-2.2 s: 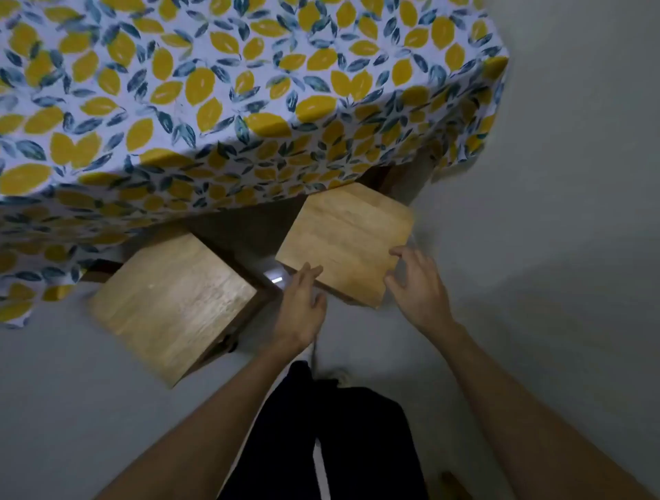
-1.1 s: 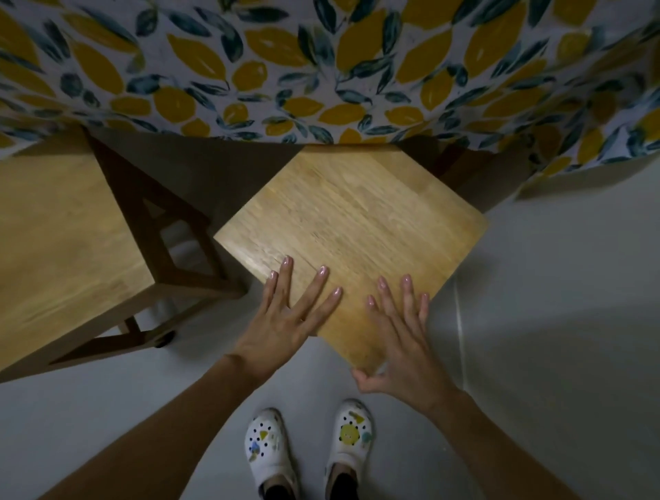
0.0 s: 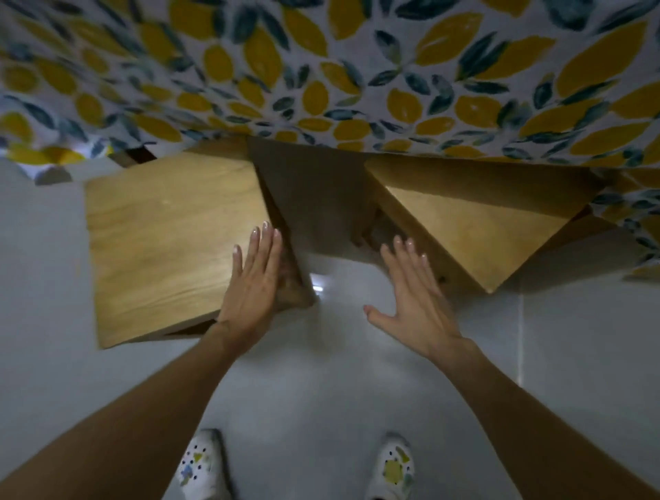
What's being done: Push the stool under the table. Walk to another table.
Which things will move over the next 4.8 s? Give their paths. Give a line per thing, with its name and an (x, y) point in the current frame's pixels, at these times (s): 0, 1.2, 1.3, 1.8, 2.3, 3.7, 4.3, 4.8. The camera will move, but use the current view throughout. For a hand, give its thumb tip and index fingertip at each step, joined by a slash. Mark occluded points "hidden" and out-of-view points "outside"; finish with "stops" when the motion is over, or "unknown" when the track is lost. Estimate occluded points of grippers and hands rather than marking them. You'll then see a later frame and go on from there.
square wooden stool: (173, 242) (218, 164) (221, 155) (171, 136) (171, 136) hidden hidden hidden
left hand: (261, 284)/(272, 227) (183, 242)/(182, 202) (192, 229)/(188, 184) outside unknown
right hand: (362, 303)/(385, 242) (223, 224)/(228, 173) (231, 212)/(237, 165) outside/(54, 56) outside outside outside outside

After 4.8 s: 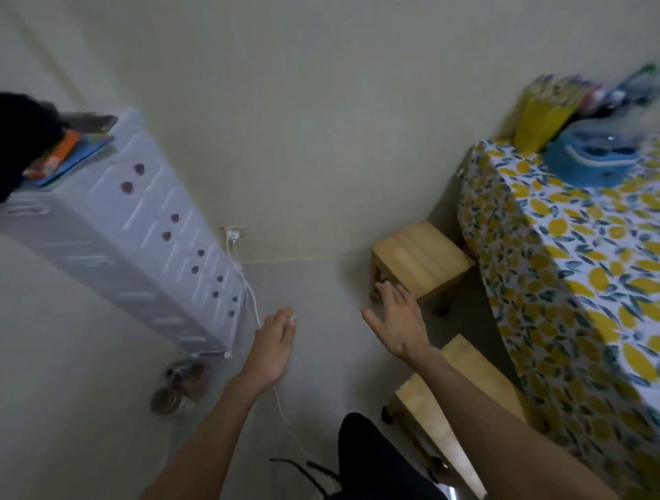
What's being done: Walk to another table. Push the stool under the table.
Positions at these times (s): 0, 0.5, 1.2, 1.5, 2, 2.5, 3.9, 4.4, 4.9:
square wooden stool: (423, 260) (423, 260) (423, 260) (423, 260) (424, 259) (466, 257) (466, 268) stops
square wooden stool: (469, 407) (469, 407) (469, 407) (469, 407) (469, 407) (469, 407) (464, 410) (504, 412) (530, 423)
left hand: (294, 321)/(294, 312) (343, 210)/(344, 201) (367, 193)/(380, 191) (377, 234)/(391, 229) (381, 259)/(398, 252) (429, 263)/(447, 251) (394, 398)/(428, 373) (438, 401)/(469, 375) (482, 399)/(518, 377)
right hand: (364, 304)/(381, 283) (389, 206)/(406, 203) (399, 205)/(418, 212) (386, 248)/(404, 253) (388, 262)/(411, 265) (440, 266)/(462, 265) (412, 406)/(442, 414) (453, 411)/(483, 420) (501, 409)/(536, 418)

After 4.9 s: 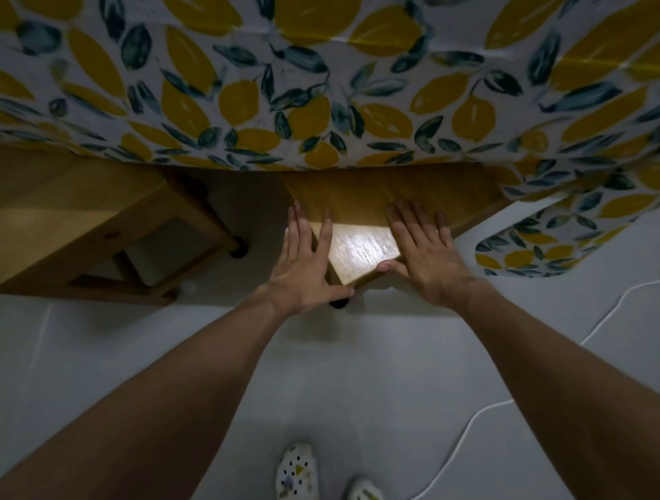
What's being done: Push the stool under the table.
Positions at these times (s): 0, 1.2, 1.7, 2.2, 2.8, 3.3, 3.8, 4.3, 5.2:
square wooden stool: (67, 211) (50, 196) (52, 197) (54, 203) (54, 207) (66, 207) (78, 203) (66, 202) (51, 213)
left hand: (358, 288)/(327, 208) (12, 273)/outside (1, 281)/outside outside outside outside outside outside (357, 281)/(349, 236)
right hand: (380, 261)/(393, 208) (96, 208)/(137, 179) (77, 215)/(130, 192) (35, 221)/(115, 212) (26, 236)/(109, 243) outside/(15, 218) outside/(28, 213) outside/(24, 216) (418, 264)/(430, 226)

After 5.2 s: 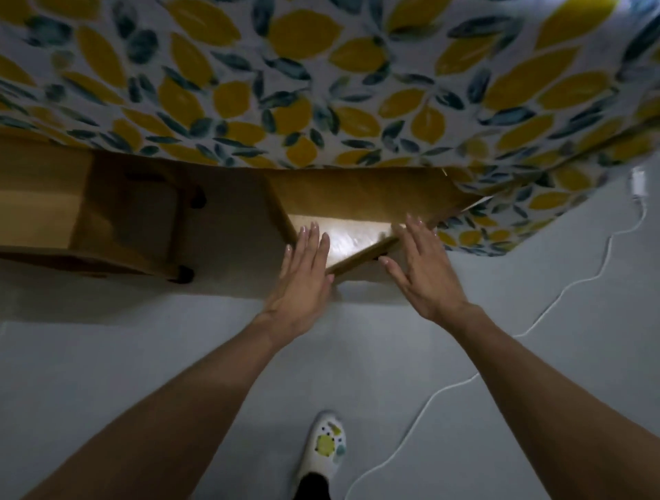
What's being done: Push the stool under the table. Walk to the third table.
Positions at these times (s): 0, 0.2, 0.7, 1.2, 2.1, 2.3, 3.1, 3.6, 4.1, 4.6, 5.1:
square wooden stool: (356, 206) (356, 206) (354, 205) (346, 210) (335, 211) (340, 212) (349, 215) (349, 215) (349, 215) hidden hidden
left hand: (330, 269)/(324, 229) (350, 255)/(344, 217) (347, 256)/(344, 215) (314, 263)/(323, 222) (244, 260)/(287, 208) (258, 260)/(295, 211) (285, 250)/(272, 215) unknown
right hand: (383, 255)/(395, 222) (395, 240)/(403, 216) (405, 203)/(412, 182) (388, 221)/(407, 215) (350, 259)/(380, 219) (360, 259)/(386, 221) (364, 259)/(393, 220) unknown

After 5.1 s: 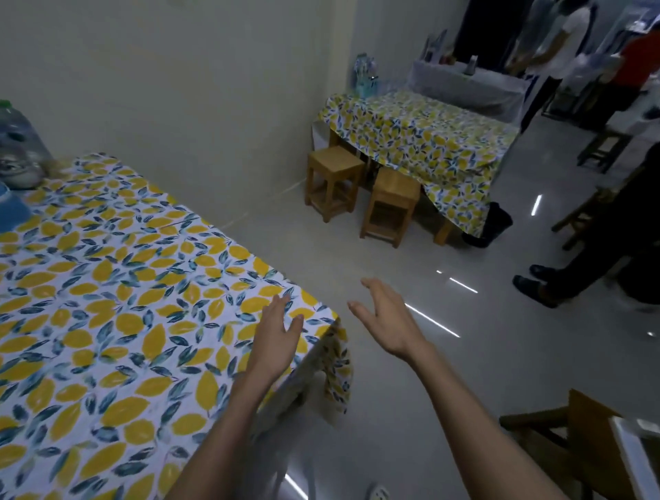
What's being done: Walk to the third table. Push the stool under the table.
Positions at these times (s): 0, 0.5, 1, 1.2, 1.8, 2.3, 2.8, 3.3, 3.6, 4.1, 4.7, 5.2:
square wooden stool: hidden (188, 236) (188, 236) (188, 236) (188, 236) (188, 236) (188, 236) (180, 240) (178, 243) (181, 244) (178, 243) (175, 244)
left hand: (301, 312)/(290, 291) (340, 243)/(328, 236) (317, 166)/(303, 165) (301, 157)/(287, 158) (243, 148)/(231, 154) (217, 162)/(206, 169) (210, 218)/(197, 221) (211, 246)/(191, 245) (212, 243)/(191, 245) (214, 226)/(200, 231) (205, 221)/(194, 229) (204, 222)/(193, 231)
right hand: (350, 299)/(363, 279) (373, 222)/(371, 205) (332, 156)/(325, 146) (310, 142)/(301, 138) (238, 135)/(224, 135) (206, 147)/(191, 150) (207, 207)/(190, 210) (209, 235)/(190, 236) (208, 236)/(190, 236) (203, 224)/(190, 229) (198, 218)/(183, 223) (194, 214)/(180, 220)

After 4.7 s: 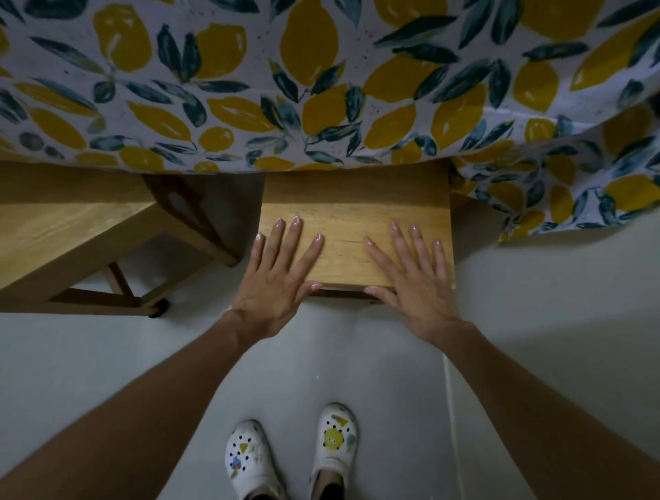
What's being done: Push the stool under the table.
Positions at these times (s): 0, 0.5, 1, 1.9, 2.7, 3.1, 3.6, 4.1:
square wooden stool: (356, 222) (364, 219) (389, 222) stops
square wooden stool: (62, 222) (62, 222) (62, 222) (47, 211) (43, 211) (37, 218) stops
left hand: (318, 279)/(314, 235) (315, 272)/(303, 226) (59, 262)/(18, 231) outside outside outside outside outside
right hand: (368, 286)/(373, 239) (374, 277)/(378, 230) (145, 262)/(156, 205) (54, 242)/(93, 209) (63, 231)/(109, 208) (44, 256)/(96, 232) outside/(41, 222) outside/(43, 220)

